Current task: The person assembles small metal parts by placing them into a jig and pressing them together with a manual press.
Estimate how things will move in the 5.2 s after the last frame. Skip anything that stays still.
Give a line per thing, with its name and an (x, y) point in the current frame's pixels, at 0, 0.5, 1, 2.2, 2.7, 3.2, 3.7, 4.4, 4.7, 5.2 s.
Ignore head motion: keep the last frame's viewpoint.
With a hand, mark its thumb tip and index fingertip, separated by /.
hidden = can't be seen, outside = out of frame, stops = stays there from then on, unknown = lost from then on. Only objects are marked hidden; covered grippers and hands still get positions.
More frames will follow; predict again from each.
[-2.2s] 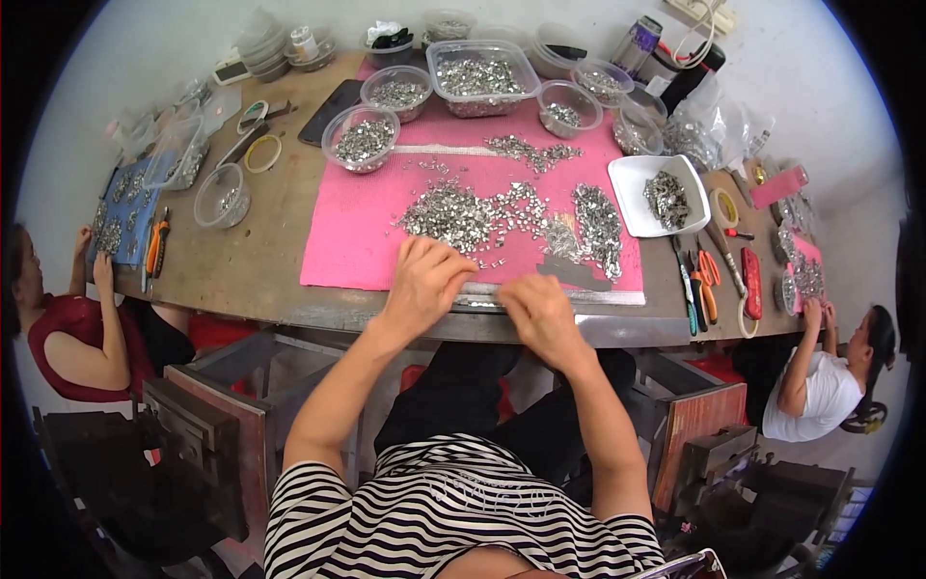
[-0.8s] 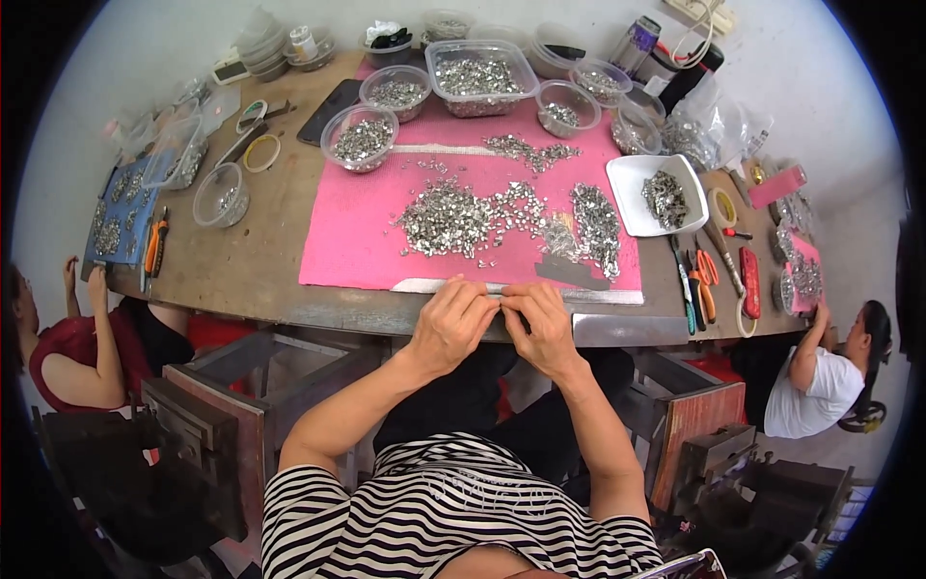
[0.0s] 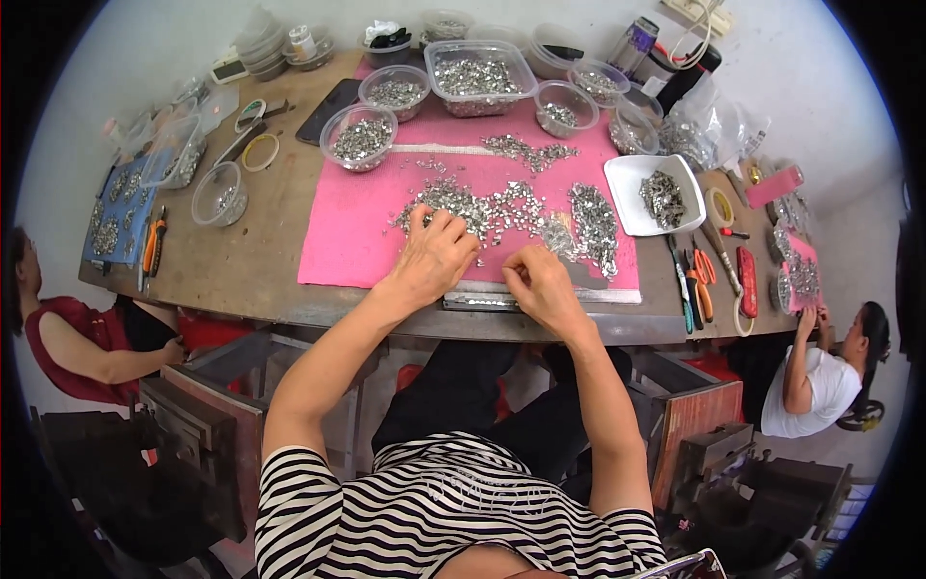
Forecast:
long steel jig: (482, 303) (482, 303) (482, 303) (482, 303) (482, 303) (515, 306) (513, 300) (738, 469) stops
left hand: (473, 256)/(472, 248) (474, 254)/(471, 249) (475, 275)/(475, 272) (498, 305)/(498, 298) (498, 303)/(498, 298) (497, 305)/(498, 298) (454, 310)/(446, 283) (710, 420)/(725, 413) (722, 443)/(730, 441) (673, 487)/(716, 448)
right hand: (508, 272)/(510, 267) (515, 302)/(519, 300) (496, 272)/(498, 265) (526, 299)/(525, 296) (517, 301)/(521, 295) (560, 296)/(560, 290) (542, 328)/(551, 290) (685, 486)/(700, 494) (681, 468)/(690, 485) outside

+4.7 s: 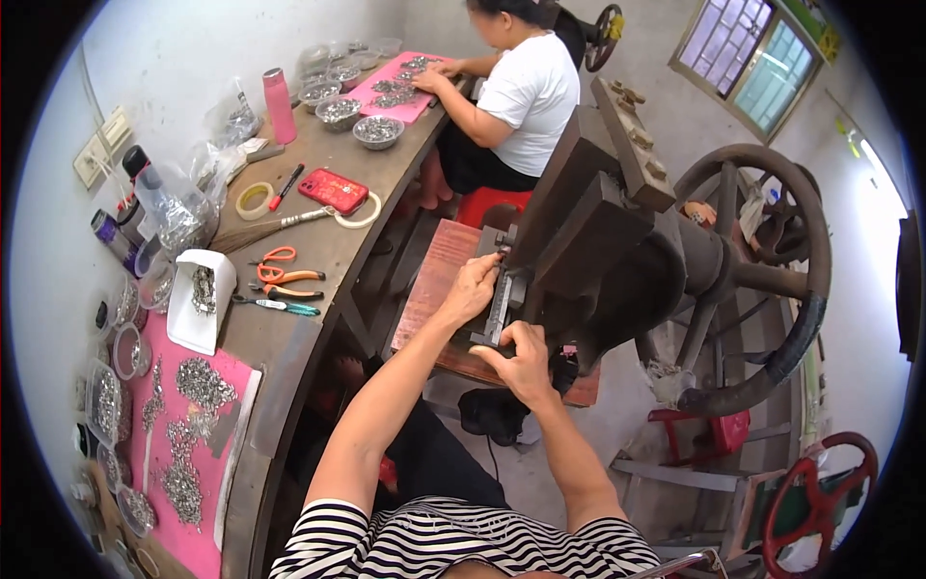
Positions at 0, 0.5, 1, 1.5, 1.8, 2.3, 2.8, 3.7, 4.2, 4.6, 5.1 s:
long steel jig: (498, 304) (499, 306) (514, 294) (510, 292) (508, 291) (516, 296) (376, 365) (229, 492) (227, 499) stops
large iron press handwheel: (732, 276) (731, 269) (733, 278) (735, 279) (732, 274) (731, 283) (718, 308) hidden hidden hidden hidden
left hand: (494, 269)/(501, 252) (503, 363)/(487, 288) (518, 338)/(506, 275) unknown
right hand: (479, 351)/(509, 343) (706, 373)/(714, 377) (811, 256)/(807, 261) (801, 277)/(803, 275) (751, 357)/(768, 358) (831, 241)/(852, 219) (434, 365)/(427, 321) (266, 463)/(234, 439) (261, 463)/(238, 444) (257, 461)/(241, 445) (242, 450)/(234, 454)

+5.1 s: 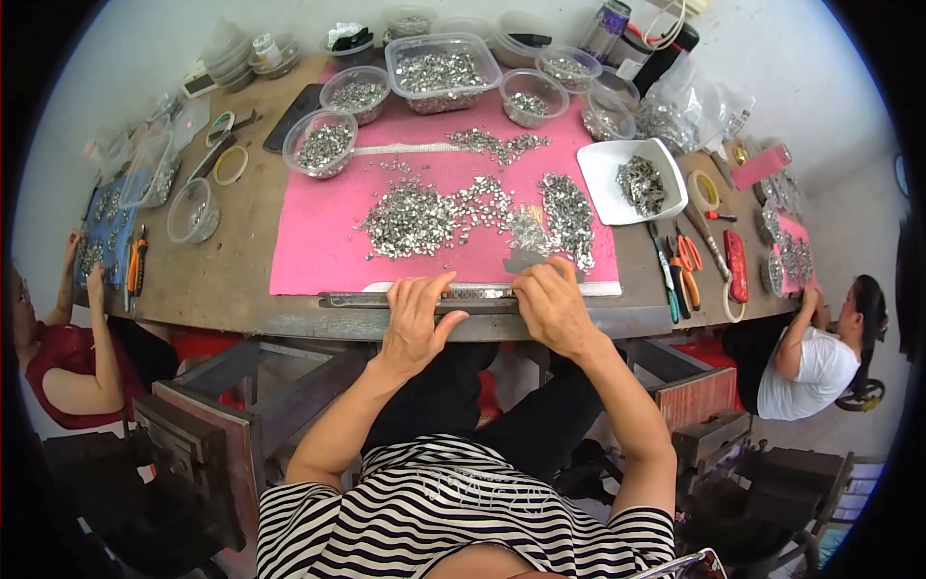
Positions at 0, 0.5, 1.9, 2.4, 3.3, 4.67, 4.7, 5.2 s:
left hand: (462, 313)/(451, 272) (461, 315)/(450, 275) (463, 315)/(454, 283) (461, 316)/(452, 284) (440, 320)/(423, 289) (535, 204)/(532, 197) (534, 204)/(532, 197) (526, 198)/(525, 193)
right hand: (522, 290)/(518, 285) (603, 245)/(605, 240) (560, 252)/(559, 248) (548, 272)/(550, 267) (514, 300)/(518, 294) (553, 219)/(551, 212) (553, 219)/(550, 213) (539, 219)/(541, 215)

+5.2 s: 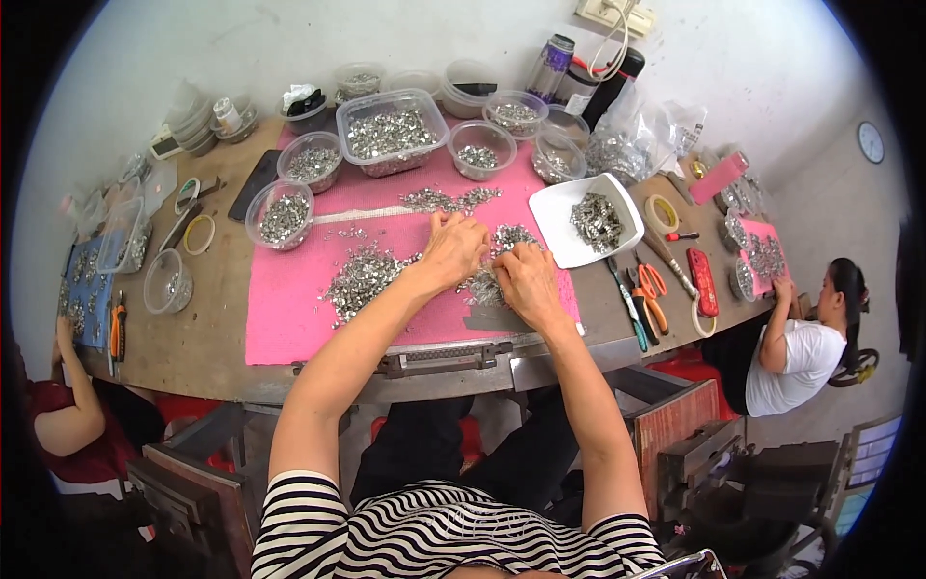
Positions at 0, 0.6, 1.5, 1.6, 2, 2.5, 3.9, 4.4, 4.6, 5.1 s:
left hand: (483, 249)/(482, 245) (483, 253)/(485, 245) (436, 320)/(436, 316) (434, 320)/(433, 316) (458, 352)/(457, 346) (461, 356)/(458, 344) (417, 346)/(400, 313) (458, 363)/(438, 319) (397, 326)/(392, 320) (397, 317)/(390, 316)
right hand: (498, 269)/(499, 265) (506, 272)/(504, 268) (479, 352)/(483, 347) (477, 353)/(481, 347) (496, 342)/(498, 335) (510, 314)/(509, 309) (474, 353)/(473, 347) (469, 349)/(471, 342) (455, 329)/(454, 322) (419, 312)/(425, 309)

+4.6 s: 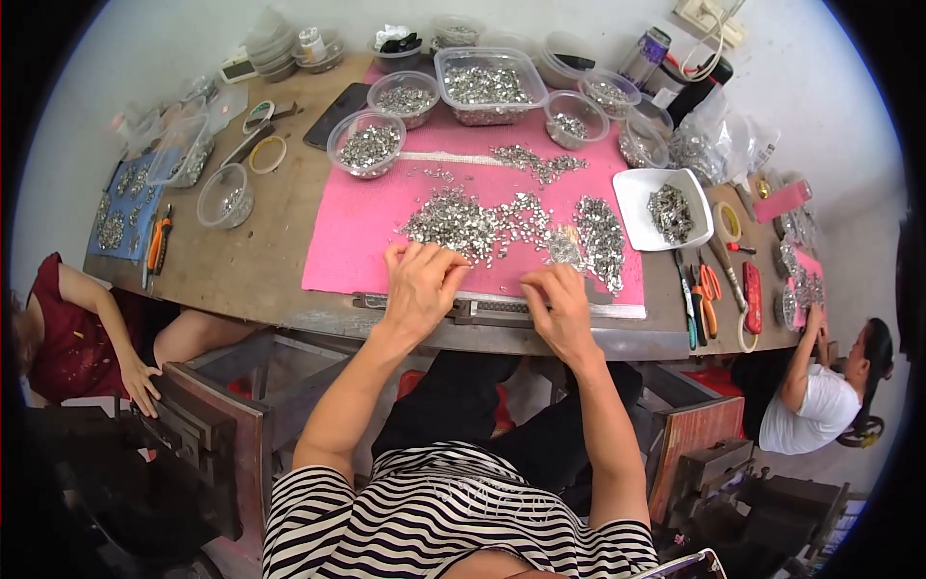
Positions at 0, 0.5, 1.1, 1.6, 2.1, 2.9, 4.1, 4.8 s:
left hand: (471, 274)/(466, 267) (469, 266)/(463, 263) (478, 310)/(478, 302) (478, 310)/(478, 299) (466, 267)/(468, 261) (461, 266)/(459, 260) (459, 277)/(458, 273) (474, 294)/(475, 290)
right hand: (526, 288)/(527, 281) (492, 265)/(498, 263) (496, 313)/(499, 304) (499, 296)/(501, 288) (492, 257)/(498, 255) (502, 308)/(504, 303) (501, 288)/(503, 283) (479, 261)/(482, 258)

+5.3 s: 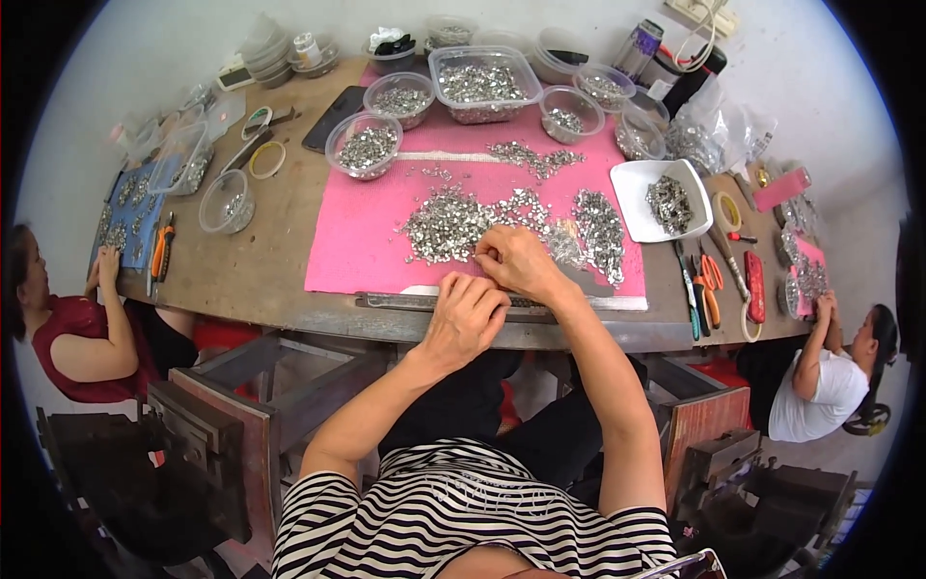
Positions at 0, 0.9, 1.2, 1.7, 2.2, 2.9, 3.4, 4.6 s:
left hand: (501, 307)/(501, 301) (457, 264)/(456, 257) (458, 268)/(454, 265) (446, 268)/(444, 267) (449, 272)/(444, 268) (445, 273)/(442, 268) (501, 303)/(500, 296) (462, 271)/(463, 267)
right hand: (482, 255)/(485, 252) (498, 271)/(502, 268) (520, 305)/(524, 300) (480, 269)/(480, 264) (479, 266)/(480, 261) (480, 268)/(482, 262) (529, 299)/(533, 293) (553, 297)/(556, 292)

